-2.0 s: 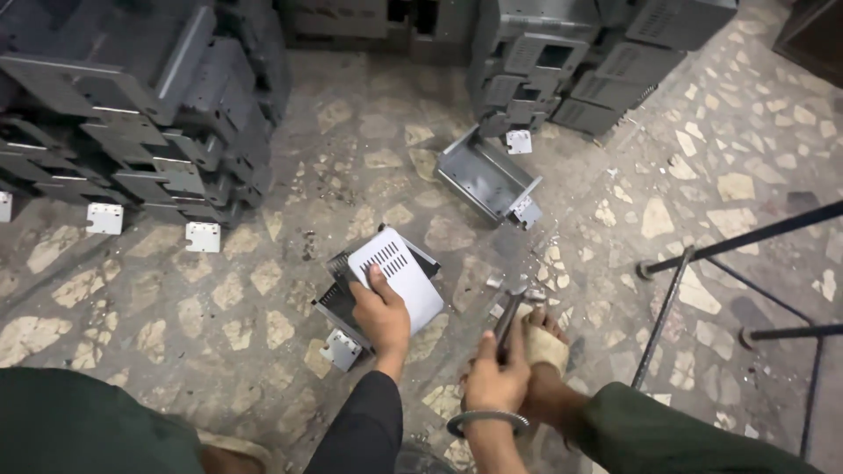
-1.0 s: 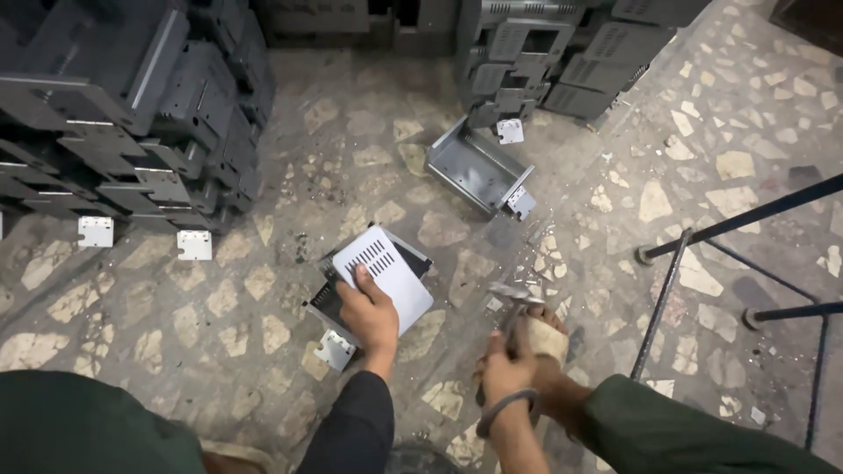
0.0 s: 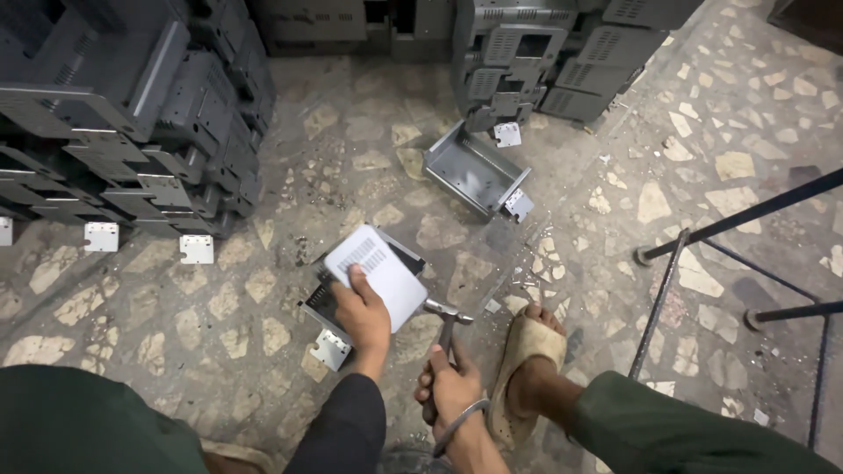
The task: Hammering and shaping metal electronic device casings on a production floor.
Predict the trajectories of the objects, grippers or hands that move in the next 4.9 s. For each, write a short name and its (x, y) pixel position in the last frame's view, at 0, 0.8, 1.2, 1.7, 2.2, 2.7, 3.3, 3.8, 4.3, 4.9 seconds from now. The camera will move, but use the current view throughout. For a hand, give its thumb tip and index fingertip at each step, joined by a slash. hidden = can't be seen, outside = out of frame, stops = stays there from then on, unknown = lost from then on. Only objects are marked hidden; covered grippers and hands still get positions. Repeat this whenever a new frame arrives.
ball-peen hammer: (444, 345) (461, 301) (472, 309) (451, 309) (439, 301) (430, 292) (493, 309) (498, 307) (488, 323) (473, 301)
gray vented metal casing: (375, 276) (341, 238) (370, 349) (386, 296) (391, 293) (366, 272) (377, 280) stops
left hand: (354, 271)/(354, 286) (336, 223)/(341, 233) (334, 275)/(338, 272) (332, 267)/(374, 274) (373, 246)/(388, 254) (365, 275)/(369, 278) (378, 290)/(385, 287) (379, 294)/(384, 290) stops
right hand: (433, 347)/(432, 344) (441, 318)/(456, 293) (460, 316)/(475, 305) (439, 318)/(446, 309) (424, 325)/(436, 300) (420, 312)/(437, 286) (480, 318)/(484, 307) (481, 316)/(480, 311) (473, 323)/(466, 326) (468, 313)/(466, 304)

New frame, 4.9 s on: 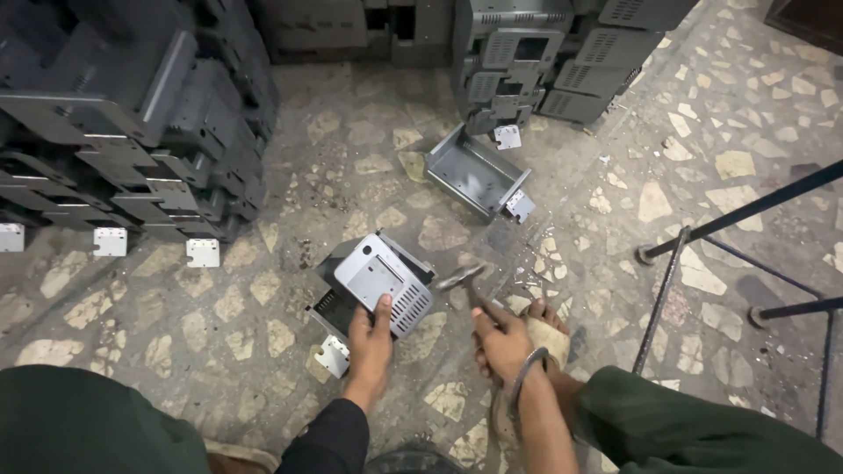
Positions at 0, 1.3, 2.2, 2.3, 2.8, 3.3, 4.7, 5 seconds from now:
ball-peen hammer: (477, 302) (480, 309) (441, 211) (408, 245) (405, 234) (406, 235) (511, 154) (505, 124)
gray vented metal casing: (379, 283) (379, 290) (371, 290) (367, 291) (367, 289) (366, 293) (309, 175) (135, 130)
left hand: (383, 299)/(388, 293) (384, 309)/(388, 310) (380, 313)/(384, 303) (379, 315)/(384, 306) (380, 314)/(382, 308) (380, 317)/(380, 315) (289, 157)/(304, 158) outside/(113, 103)
right hand: (473, 313)/(471, 305) (465, 321)/(461, 325) (429, 238)/(438, 210) (414, 261)/(415, 237) (412, 250)/(414, 227) (408, 246)/(410, 230) (504, 178)/(510, 162) (475, 159)/(482, 165)

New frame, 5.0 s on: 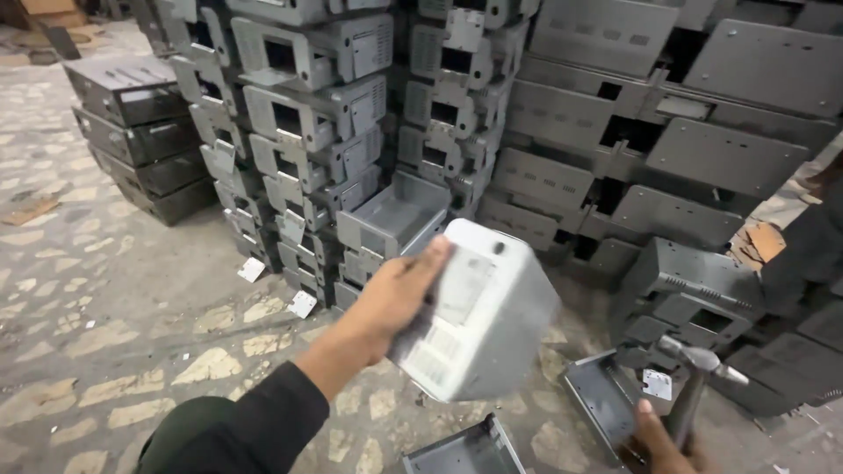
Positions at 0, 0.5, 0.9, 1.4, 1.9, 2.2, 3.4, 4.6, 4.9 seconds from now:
ball-peen hammer: (688, 395) (525, 289) (479, 188) (513, 274) (616, 451) outside outside outside outside
gray vented metal casing: (477, 313) (468, 243) (421, 195) (397, 213) stops
gray metal casing with hinged flap: (461, 452) hidden hidden hidden (478, 460) outside outside (442, 451) (444, 449)
left hand: (449, 248)/(464, 288) (447, 152)/(438, 164) (401, 162)/(390, 140) (439, 275)/(442, 272) outside (467, 460)/(438, 459) (417, 426)/(432, 432) (417, 439)/(409, 449) (415, 439)/(407, 451)
right hand: (648, 411)/(649, 418) (498, 285)/(503, 286) (448, 205)/(456, 197) (488, 287)/(495, 282) outside outside outside outside outside

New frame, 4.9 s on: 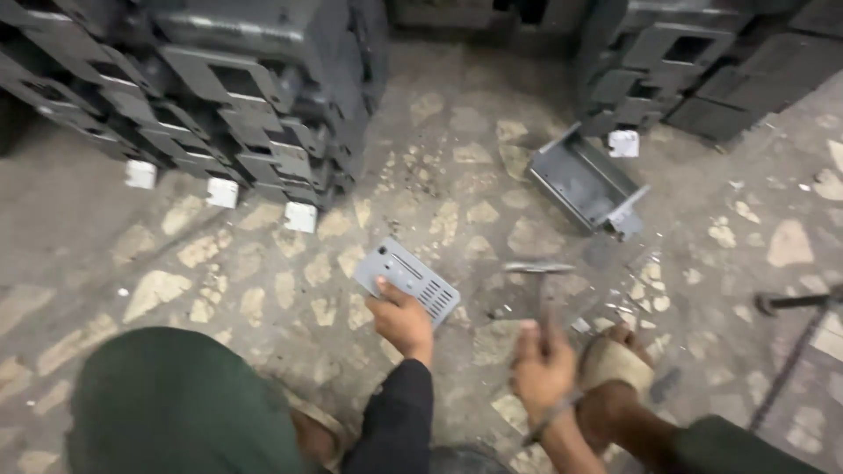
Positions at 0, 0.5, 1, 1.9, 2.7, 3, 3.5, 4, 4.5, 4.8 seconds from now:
ball-peen hammer: (545, 305) (505, 302) (495, 320) (514, 295) (558, 180) (537, 221) (563, 239) (513, 269) (525, 318) (533, 298)
gray metal casing with hinged flap: (408, 283) (410, 280) (408, 279) (405, 275) (456, 297) (456, 295) (453, 297) (451, 298) (453, 293) (459, 334)
left hand: (385, 281)/(384, 293) (386, 277)/(389, 291) (384, 276)/(386, 291) (382, 272)/(383, 289) (441, 275)/(432, 287) (442, 276)/(432, 289) (441, 275)/(431, 286) (441, 274)/(429, 286) (477, 347)/(469, 331) (448, 265)/(448, 271)
right hand: (526, 325)/(531, 309) (502, 326)/(502, 323) (491, 347)/(498, 323) (503, 317)/(510, 293) (549, 198)/(556, 175) (542, 234)/(539, 220) (552, 255)/(568, 236) (512, 283)/(512, 267) (528, 322)/(525, 311) (538, 306)/(533, 291)

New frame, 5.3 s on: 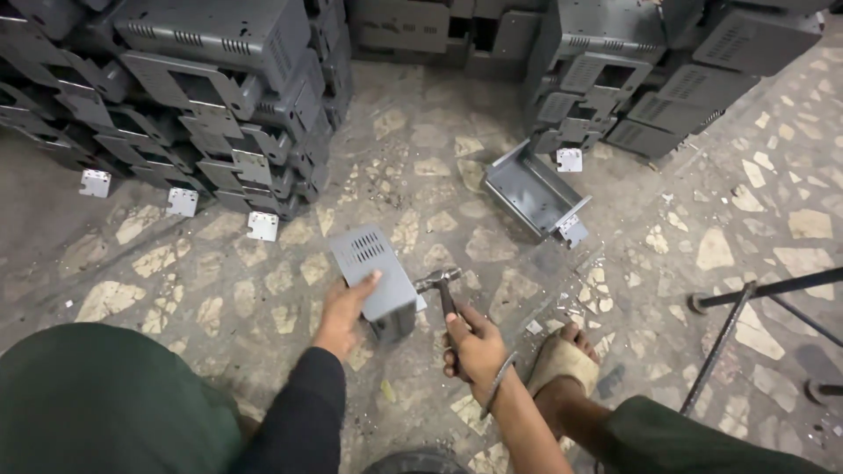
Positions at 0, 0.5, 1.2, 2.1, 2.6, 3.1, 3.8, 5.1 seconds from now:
ball-peen hammer: (448, 305) (498, 298) (476, 313) (455, 318) (452, 279) (481, 288) (458, 303) (450, 228)
left hand: (375, 276)/(375, 270) (383, 283)/(377, 273) (377, 286)/(373, 278) (369, 289)/(369, 280) (368, 289)/(368, 280) (369, 289)/(373, 283) (371, 285)/(376, 282) (367, 288)/(370, 293)
right hand: (449, 317)/(446, 304) (479, 316)/(503, 293) (463, 330)/(478, 308) (436, 336)/(462, 313) (448, 304)/(455, 281) (466, 313)/(482, 290) (453, 327)/(459, 307) (440, 246)/(443, 231)

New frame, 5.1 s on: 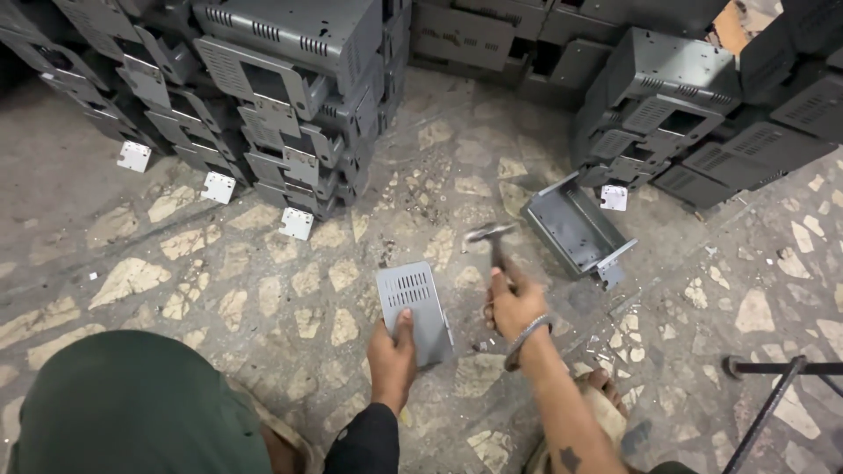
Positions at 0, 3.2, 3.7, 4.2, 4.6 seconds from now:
ball-peen hammer: (498, 259) hidden hidden (492, 379) (494, 355)
gray metal casing with hinged flap: (414, 313) hidden hidden outside outside
gray metal casing with hinged flap: (577, 229) (559, 203) (532, 261) (473, 291) (437, 328)
left hand: (405, 310)/(404, 314) (567, 263)/(559, 236) (514, 322)/(510, 312) (471, 255)/(461, 268) (415, 284)/(422, 294)

